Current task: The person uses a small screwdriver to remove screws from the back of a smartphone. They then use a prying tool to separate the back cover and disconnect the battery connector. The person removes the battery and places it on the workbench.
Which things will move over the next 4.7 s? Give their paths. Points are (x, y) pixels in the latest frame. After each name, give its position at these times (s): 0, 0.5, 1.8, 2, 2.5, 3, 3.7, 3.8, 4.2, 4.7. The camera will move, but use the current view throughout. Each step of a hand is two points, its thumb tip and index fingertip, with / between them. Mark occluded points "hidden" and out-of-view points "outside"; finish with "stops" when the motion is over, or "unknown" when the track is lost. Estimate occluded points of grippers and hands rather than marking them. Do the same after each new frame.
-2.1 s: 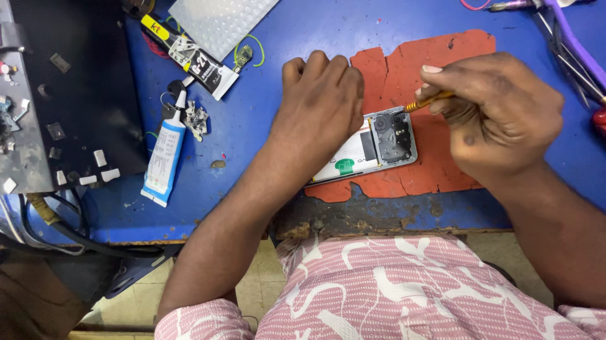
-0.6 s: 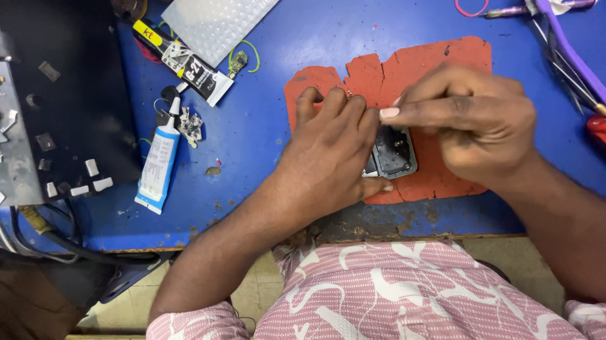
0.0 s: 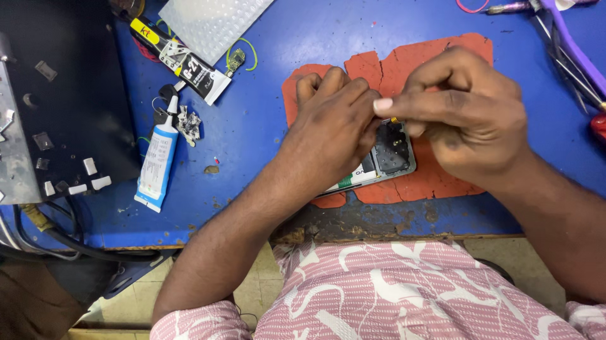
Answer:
small orange screwdriver: (392, 117) hidden (461, 98) (458, 100) (389, 129) (382, 129) (373, 128) (371, 128) hidden hidden
left hand: (372, 124)/(374, 113) (370, 122)/(372, 112) (392, 114)/(384, 108) (399, 120)/(388, 116) (337, 102)/(340, 92) (333, 110)/(334, 100) (359, 140)/(361, 116) (366, 136)/(368, 112) (363, 137)/(368, 112) (363, 140)/(372, 117)
right hand: (430, 108)/(385, 100) (434, 114)/(389, 108) (467, 86)/(490, 67) (459, 89)/(479, 70) (435, 115)/(397, 102) (370, 144)/(359, 130) (409, 122)/(366, 125) (410, 118)/(368, 114) (406, 125)/(365, 119) (404, 115)/(362, 117)

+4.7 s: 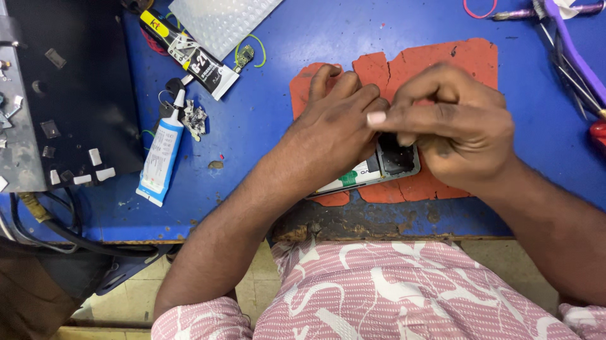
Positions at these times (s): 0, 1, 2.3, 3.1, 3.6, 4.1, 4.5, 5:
small orange screwdriver: hidden (405, 132) hidden hidden hidden (457, 104) (466, 93) (467, 91)
left hand: (372, 139)/(383, 115) (382, 122)/(373, 119) (353, 91)/(360, 86) (394, 140)/(396, 118) (392, 133)/(398, 117) (395, 126)/(391, 124) (395, 127)/(390, 130) (406, 126)/(394, 124)
right hand: (417, 114)/(378, 114) (447, 125)/(407, 115) (441, 136)/(399, 132) (453, 144)/(404, 136) (452, 132)/(405, 124) (480, 92)/(478, 84) (484, 87)/(503, 75) (485, 84)/(508, 70)

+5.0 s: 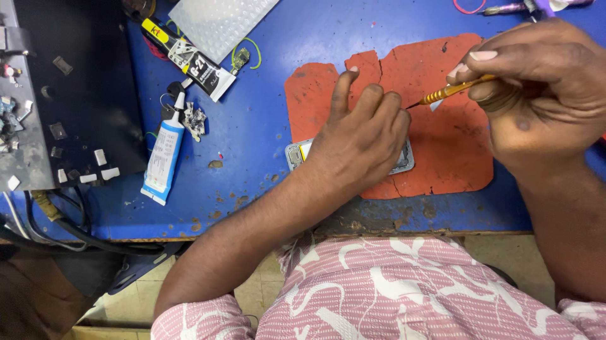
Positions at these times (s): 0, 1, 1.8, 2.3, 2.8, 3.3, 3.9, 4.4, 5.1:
small orange screwdriver: (453, 90) (488, 70) (495, 58) (455, 126) (410, 171) (404, 182) (407, 175) hidden hidden
smartphone with exposed battery: (401, 159) (401, 159) (299, 146) (363, 161) (371, 157) (308, 149) stops
left hand: (397, 127)/(386, 124) (304, 160)/(300, 115) (267, 141)/(276, 95) (376, 145)/(376, 126) (369, 134)/(377, 125) (375, 158)/(384, 153) (387, 171)/(395, 162) (402, 180)/(396, 165) (398, 182)/(396, 159)
right hand: (470, 83)/(492, 69) (508, 64)/(527, 47) (527, 65)/(537, 37) (463, 113)/(476, 90) (443, 155)/(434, 156) (401, 196)/(402, 198) (423, 181)/(409, 183) (439, 183)/(413, 183) (428, 181)/(407, 177)

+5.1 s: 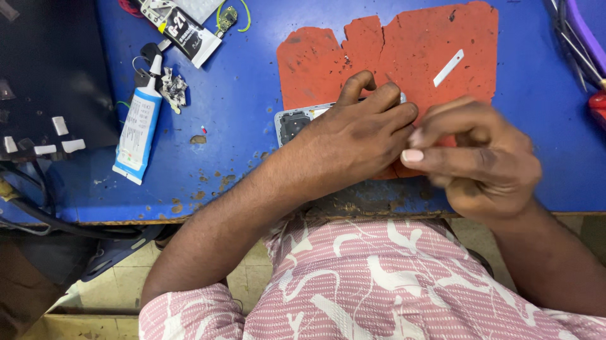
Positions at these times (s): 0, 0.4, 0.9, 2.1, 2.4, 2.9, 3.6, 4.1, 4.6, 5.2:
small orange screwdriver: hidden hidden (437, 147) (418, 149) hidden hidden hidden hidden (499, 118) (434, 128)
left hand: (398, 160)/(398, 134) (397, 158)/(397, 140) (404, 142)/(393, 136) (341, 67)/(338, 55) (336, 65)/(331, 52) (365, 84)/(368, 70) (405, 143)/(409, 130) (405, 145)/(401, 135) (405, 138)/(404, 130) (328, 68)/(329, 59)
right hand: (433, 158)/(415, 154) (439, 159)/(421, 153) (479, 140)/(468, 133) (424, 144)/(411, 154) (420, 156)/(422, 156) (419, 153)/(412, 153) (437, 140)/(417, 142) (442, 160)/(424, 161) (543, 109)/(552, 100) (466, 107)/(457, 108)

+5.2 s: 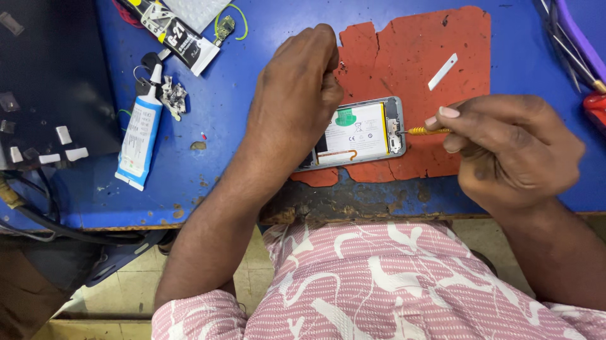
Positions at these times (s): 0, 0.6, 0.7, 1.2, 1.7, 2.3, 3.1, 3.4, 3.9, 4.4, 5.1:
small orange screwdriver: (428, 130) (419, 139) (417, 141) hidden hidden hidden (484, 101) (489, 95) (428, 112) hidden hidden
left hand: (323, 73)/(323, 65) (330, 77)/(341, 67) (332, 76)/(339, 66) (371, 120)/(380, 111) (387, 142)/(399, 120) (398, 145)/(401, 121) (402, 126)/(397, 118) (366, 102)/(375, 82) (339, 65)/(332, 54) (349, 68)/(357, 60) (390, 115)/(396, 97)
right hand: (459, 109)/(449, 111) (424, 156)/(403, 164) (424, 159)/(410, 160) (437, 154)/(397, 143) (428, 135)/(418, 124) (446, 128)/(417, 127) (514, 96)/(532, 74) (512, 80)/(528, 59) (459, 92)/(439, 82) (428, 120)/(406, 127) (441, 101)/(407, 94)

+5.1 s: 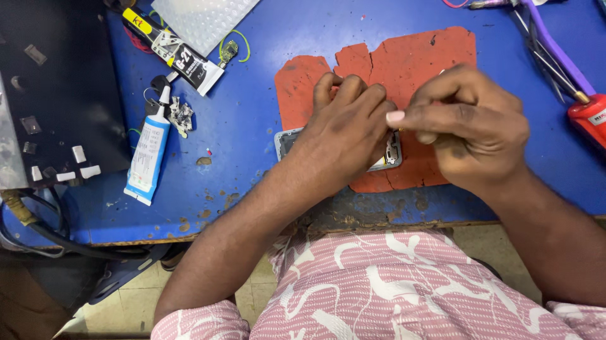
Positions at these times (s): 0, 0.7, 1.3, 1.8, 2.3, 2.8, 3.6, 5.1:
small orange screwdriver: hidden hidden (469, 94) (421, 106) (411, 113) (408, 112) (404, 110) (432, 104)
left hand: (384, 130)/(388, 114) (395, 143)/(396, 115) (391, 126)/(392, 117) (342, 84)/(338, 73) (349, 91)/(345, 81) (363, 102)/(364, 93) (390, 121)/(395, 102) (353, 92)/(354, 82)
right hand: (429, 116)/(396, 112) (444, 136)/(402, 131) (492, 94)/(481, 73) (449, 87)/(426, 77) (445, 103)/(412, 89) (430, 110)/(387, 106) (439, 105)/(397, 91) (452, 85)/(442, 73)

